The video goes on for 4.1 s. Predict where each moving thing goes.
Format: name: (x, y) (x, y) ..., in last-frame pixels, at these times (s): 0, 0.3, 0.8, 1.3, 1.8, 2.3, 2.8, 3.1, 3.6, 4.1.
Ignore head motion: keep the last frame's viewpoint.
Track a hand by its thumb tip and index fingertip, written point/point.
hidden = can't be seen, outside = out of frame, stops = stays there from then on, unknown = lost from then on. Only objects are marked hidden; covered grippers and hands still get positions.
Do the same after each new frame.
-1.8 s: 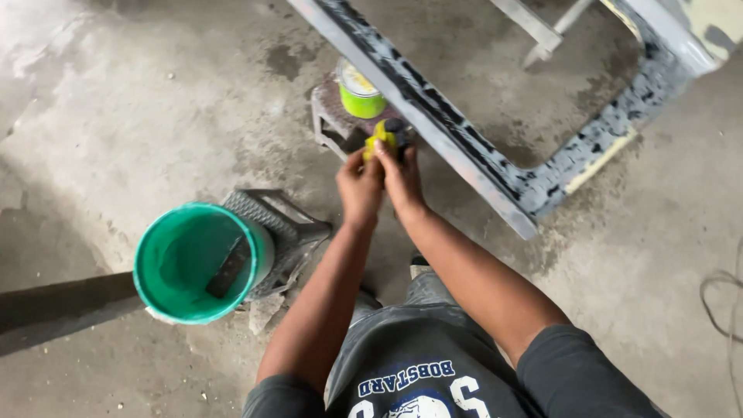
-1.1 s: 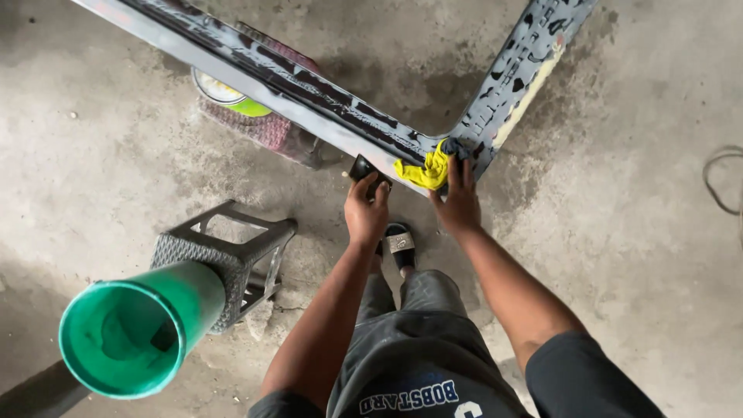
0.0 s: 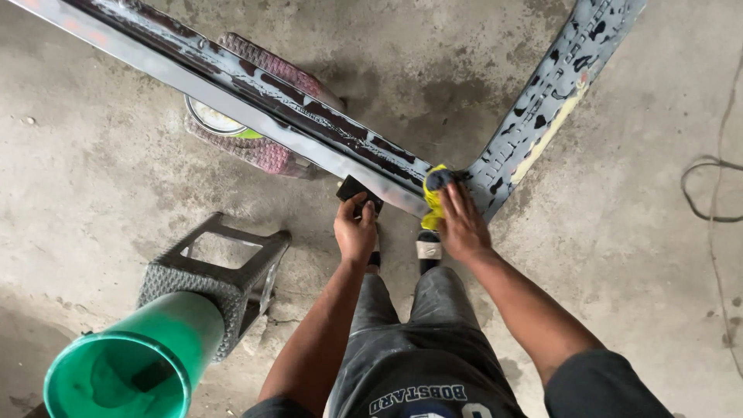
yellow and dark grey rag: (438, 193) (380, 173) (490, 154) (486, 178) (597, 23) outside outside outside outside outside
black sanding block: (358, 194) (356, 200) (443, 195) (466, 185) (547, 68) outside outside outside outside outside
left hand: (369, 201)/(365, 195) (370, 208)/(364, 200) (457, 200)/(447, 193) (485, 188)/(476, 182) (562, 77)/(553, 70) outside outside outside outside outside
right hand: (443, 218)/(443, 187) (398, 202)/(378, 175) (512, 156)/(496, 156) (508, 192)/(490, 182) (614, 26)/(601, 21) outside outside outside outside outside

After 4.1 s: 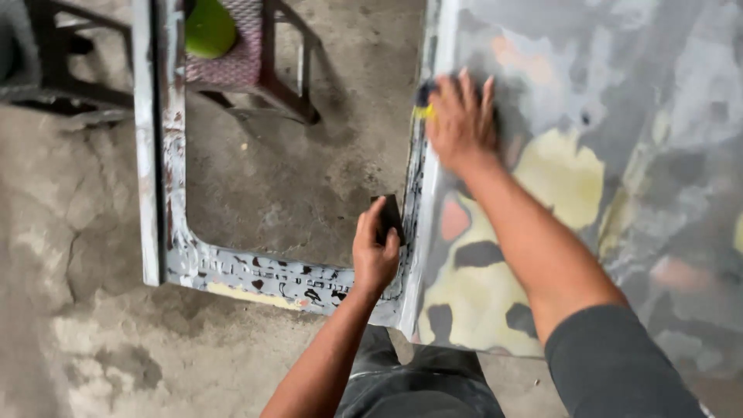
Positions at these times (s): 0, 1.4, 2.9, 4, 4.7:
yellow and dark grey rag: (427, 100) (474, 166) stops
black sanding block: (388, 218) (425, 206) (441, 122) (450, 58) (441, 121)
left hand: (389, 229)/(378, 196) (429, 224)/(423, 203) (446, 142)/(440, 114) (451, 95)/(447, 61) (442, 141)/(437, 116)
right hand: (429, 116)/(433, 95) (464, 188)/(478, 159) stops

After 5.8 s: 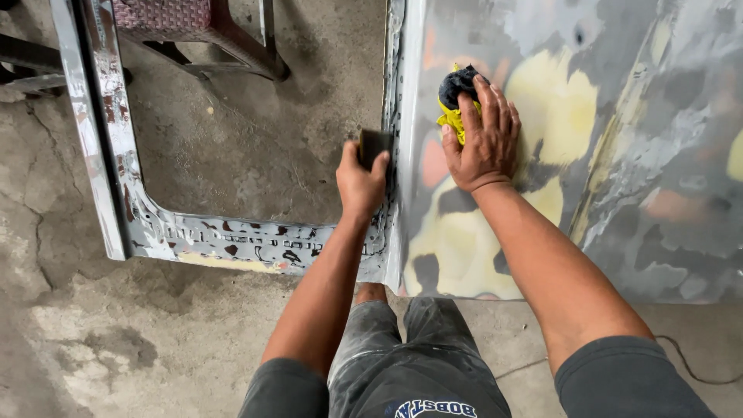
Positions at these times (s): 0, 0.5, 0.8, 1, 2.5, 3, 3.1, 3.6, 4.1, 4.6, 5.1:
yellow and dark grey rag: (456, 101) (451, 103) (458, 104) (459, 109) (454, 115) (450, 114) (450, 114) (448, 116) (450, 110) (452, 115) (450, 109)
black sanding block: (374, 149) (376, 149) (381, 144) (385, 127) (387, 145) (387, 140) (393, 115) (385, 82) (384, 76) (419, 59) (409, 171)
left hand: (384, 152)/(365, 145) (388, 156)/(374, 153) (392, 145)/(373, 147) (393, 129)/(373, 134) (399, 142)/(379, 143) (402, 140)/(375, 149) (407, 114)/(381, 119) (401, 86)/(377, 94) (393, 78)/(378, 85) (416, 62)/(412, 59) (412, 185)/(412, 166)
right hand: (447, 132)/(461, 96) (449, 132)/(458, 96) (443, 140)/(450, 100) (439, 143)/(446, 102) (437, 152)/(441, 115) (436, 151)/(441, 115) (434, 152)/(439, 116) (434, 153)/(440, 116) (435, 154)/(441, 118) (435, 153)/(442, 118) (443, 146)/(444, 113)

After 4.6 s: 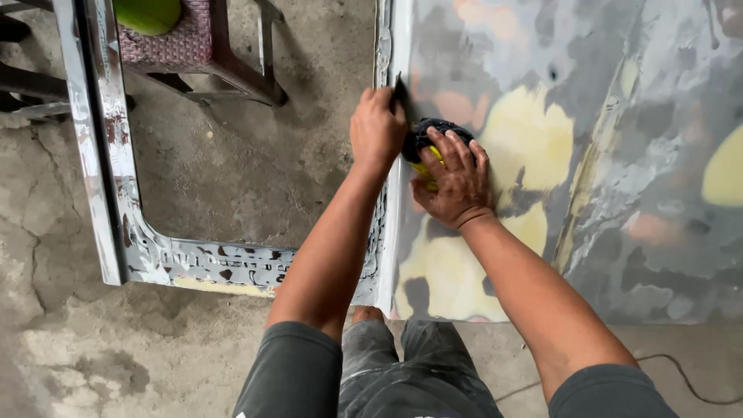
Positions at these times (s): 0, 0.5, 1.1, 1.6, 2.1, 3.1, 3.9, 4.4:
yellow and dark grey rag: (432, 146) (430, 141) (429, 138) (446, 130) (447, 129) (441, 127) (438, 122) (444, 196)
black sanding block: (399, 95) (393, 199) (390, 237) (402, 218) (398, 167) (391, 129) (380, 236) (394, 244)
left hand: (396, 98)/(393, 96) (395, 211)/(396, 193) (389, 260)/(387, 233) (404, 242)/(412, 213) (422, 200)/(410, 164) (423, 168)/(408, 128) (396, 269)/(391, 233) (402, 262)/(397, 241)
right hand: (417, 181)/(422, 149) (424, 175)/(424, 144) (423, 174)/(425, 142) (434, 160)/(442, 131) (437, 157)/(443, 129) (432, 158)/(437, 131) (431, 150)/(438, 121) (433, 223)/(441, 198)

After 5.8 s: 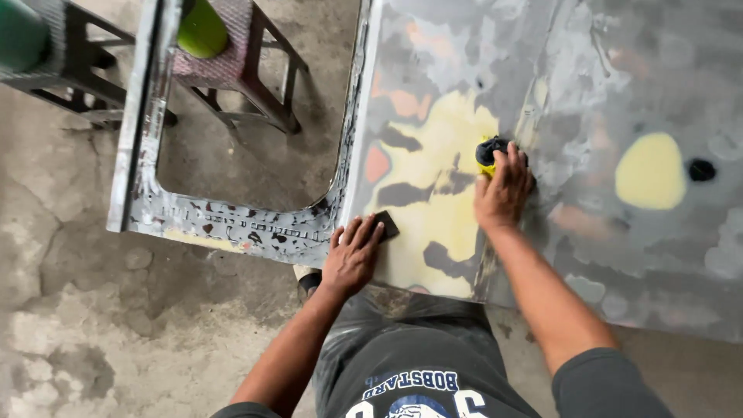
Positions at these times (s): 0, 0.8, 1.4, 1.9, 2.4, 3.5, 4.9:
yellow and dark grey rag: (493, 156) (552, 110) stops
black sanding block: (382, 226) (373, 224) (374, 225) (376, 229) (378, 230) (372, 240) (467, 227)
left hand: (376, 253)/(382, 225) (373, 246)/(368, 220) (375, 248)/(369, 222) (376, 253)/(371, 227) (372, 253)/(372, 226) (375, 249)/(363, 232) (470, 229)/(461, 214)
right hand: (480, 176)/(499, 150) (412, 226)/(411, 183) (396, 151)/(405, 109) (398, 234)/(397, 197) (445, 197)/(463, 154) (429, 206)/(438, 163) (518, 180)/(562, 148)

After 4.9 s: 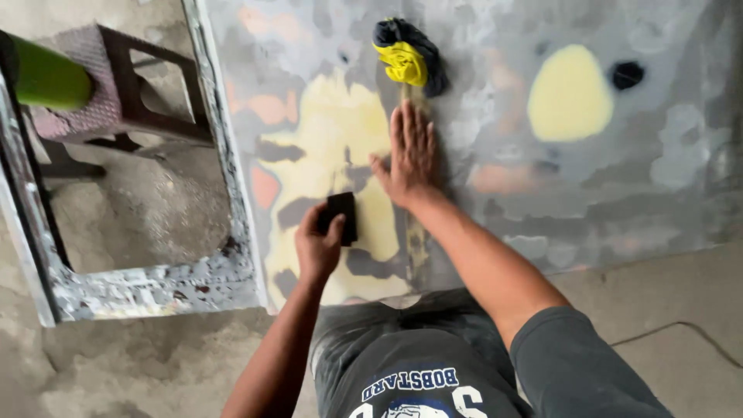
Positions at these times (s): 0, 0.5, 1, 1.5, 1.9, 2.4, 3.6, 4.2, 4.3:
black sanding block: (339, 218) (330, 213) (329, 205) (324, 215) (327, 225) (327, 224) (343, 283) (323, 230) (340, 244)
left hand: (342, 220)/(330, 207) (330, 212)/(316, 200) (331, 204)/(319, 189) (323, 213)/(313, 199) (327, 224)/(316, 214) (323, 222)/(313, 215) (341, 286)/(342, 279) (319, 251)/(318, 240) (337, 261)/(342, 248)
right hand: (370, 156)/(399, 109) (364, 222)/(388, 177) (364, 273)/(389, 233) (360, 274)/(382, 232) (365, 217)/(372, 175) (369, 327)/(378, 282) (368, 259)/(372, 223) stops

